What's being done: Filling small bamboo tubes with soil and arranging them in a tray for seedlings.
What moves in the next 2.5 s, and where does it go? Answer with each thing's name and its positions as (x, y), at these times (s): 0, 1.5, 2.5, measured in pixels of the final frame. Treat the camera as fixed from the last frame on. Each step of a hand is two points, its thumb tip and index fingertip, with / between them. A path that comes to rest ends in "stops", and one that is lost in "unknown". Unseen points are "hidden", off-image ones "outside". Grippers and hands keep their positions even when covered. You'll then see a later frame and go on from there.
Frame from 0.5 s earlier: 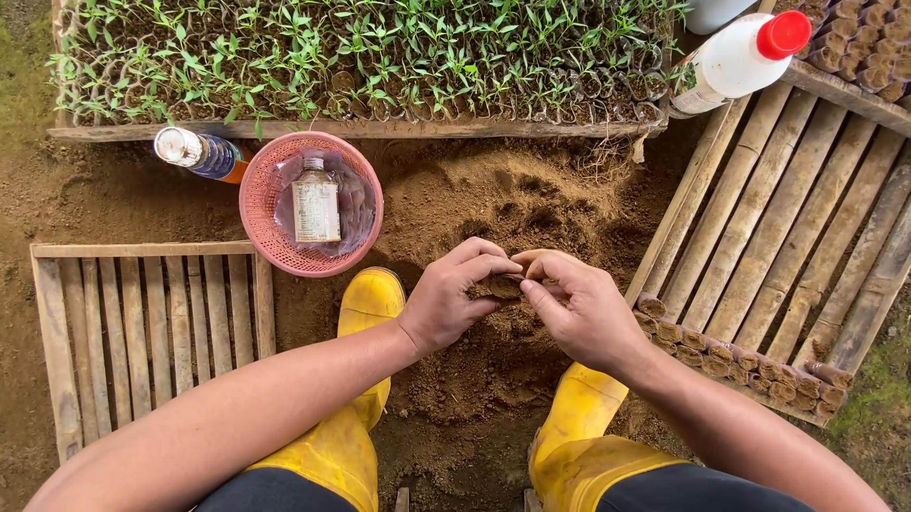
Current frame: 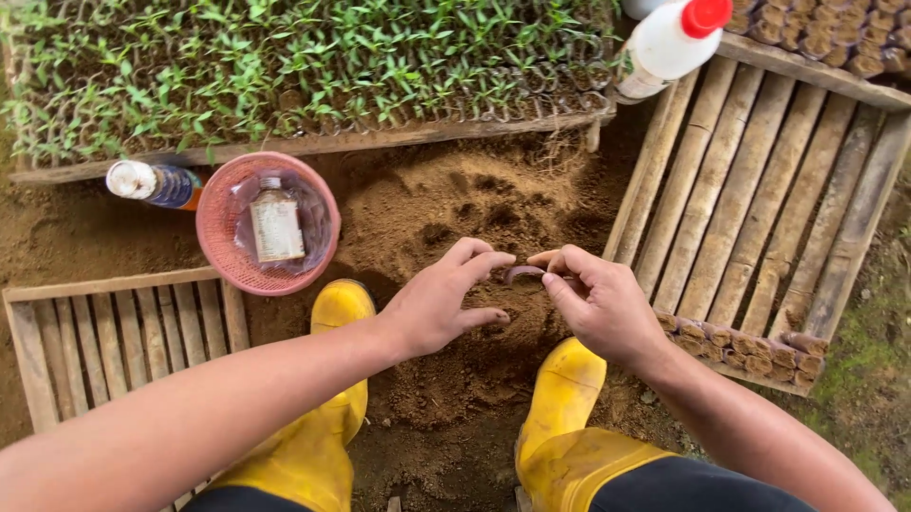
small soil-filled tube: (525, 274) (664, 300) (672, 291)
left hand: (507, 321)/(512, 265) (641, 287)/(670, 282) (646, 291)/(701, 247)
right hand: (546, 279)/(547, 290) (673, 293)/(675, 294) (664, 297)/(665, 285)

